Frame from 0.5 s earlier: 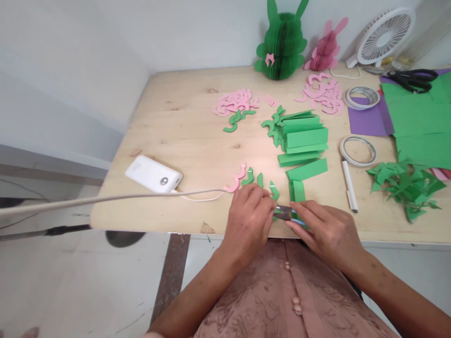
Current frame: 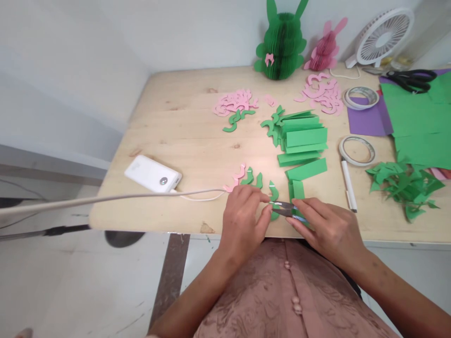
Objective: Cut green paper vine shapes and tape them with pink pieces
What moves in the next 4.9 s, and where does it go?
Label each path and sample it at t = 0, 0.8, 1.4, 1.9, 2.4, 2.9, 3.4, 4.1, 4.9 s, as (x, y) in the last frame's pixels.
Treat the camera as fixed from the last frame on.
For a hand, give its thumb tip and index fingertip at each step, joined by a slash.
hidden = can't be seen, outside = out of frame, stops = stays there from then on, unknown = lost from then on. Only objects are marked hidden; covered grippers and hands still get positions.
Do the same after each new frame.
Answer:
left hand: (267, 204)/(272, 205) (280, 207)/(275, 210) (278, 207)/(273, 213) (278, 206)/(277, 209) (280, 208)/(276, 211) (278, 208)/(274, 210) (280, 206)/(278, 207) (279, 204)/(276, 209) (278, 200)/(276, 205)

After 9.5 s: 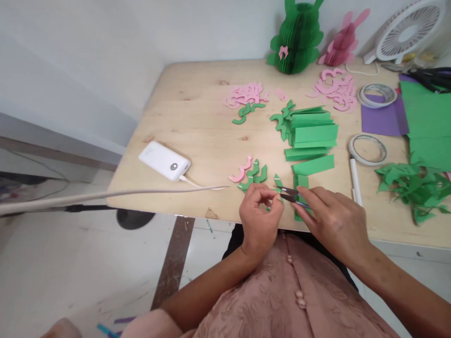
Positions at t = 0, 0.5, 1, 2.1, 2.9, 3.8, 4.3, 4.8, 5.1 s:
blue-handled thread snips: (295, 197) (312, 195) (304, 195) (298, 193) (300, 192) stops
small white tape piece: (279, 192) (285, 193) (291, 203) (287, 205) (289, 204) stops
left hand: (278, 196)/(279, 198) (285, 195)/(283, 199) (291, 206)/(287, 211) (287, 207)/(283, 213) (283, 206)/(280, 211) (238, 179)/(241, 176) (237, 175)/(238, 173) stops
right hand: (295, 204)/(299, 191) (308, 202)/(306, 191) (294, 203)/(291, 193) (288, 203)/(287, 192) (288, 200)/(286, 192) (292, 200)/(291, 193) stops

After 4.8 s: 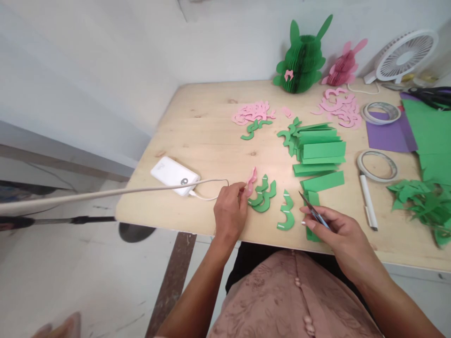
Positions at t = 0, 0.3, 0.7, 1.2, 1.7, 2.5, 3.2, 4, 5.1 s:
left hand: (246, 191)/(247, 188) (246, 191)/(248, 189) (247, 191)/(248, 189) (247, 190)/(247, 189) (247, 192)/(248, 191) (249, 192)/(249, 192) (248, 194)/(251, 193) (248, 195)/(252, 193) (249, 195)/(251, 198)

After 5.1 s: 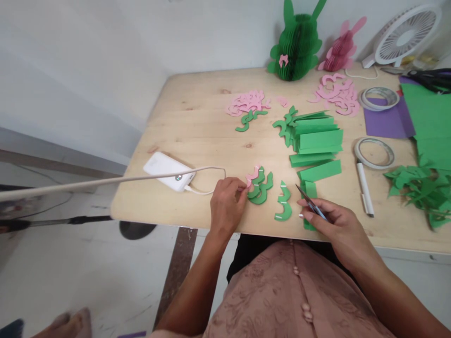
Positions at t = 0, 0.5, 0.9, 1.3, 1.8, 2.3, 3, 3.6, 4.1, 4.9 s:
small white tape piece: (301, 215) (301, 215) (302, 216) (301, 216) (301, 216) (301, 217) (298, 218) (294, 214) (289, 210) (286, 209)
left hand: (245, 188)/(247, 191) (245, 188)/(247, 190) (245, 187)/(248, 188) (244, 188)/(247, 187) (272, 217)/(275, 209) (283, 218)/(285, 213) (279, 215)/(283, 214) (272, 211)/(277, 200) (271, 210)/(276, 199) (276, 213)/(278, 191)

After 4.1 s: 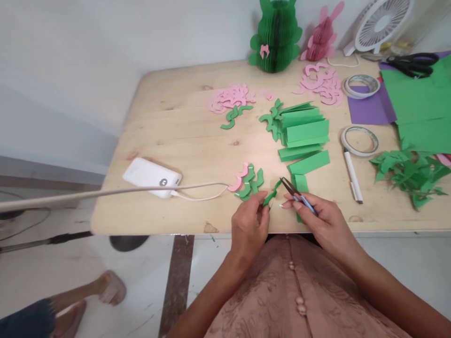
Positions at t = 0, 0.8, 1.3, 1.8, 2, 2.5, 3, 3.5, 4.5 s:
blue-handled thread snips: (297, 195) (296, 197) (295, 200) (296, 199) (295, 198) (295, 196) (291, 190) stops
green wavy paper vine piece: (272, 194) (276, 197) (280, 198) stops
left hand: (263, 207)/(268, 195) (269, 210)/(269, 187) (270, 208)/(268, 185) (269, 212)/(276, 201) (268, 214)/(277, 212) (274, 213)/(278, 210) (274, 213)/(280, 206) stops
right hand: (293, 203)/(282, 204) (293, 205)/(280, 197) (292, 207)/(280, 199) (292, 206)/(280, 199) (293, 206)/(281, 198) (293, 203)/(281, 201) (290, 199)/(284, 202) stops

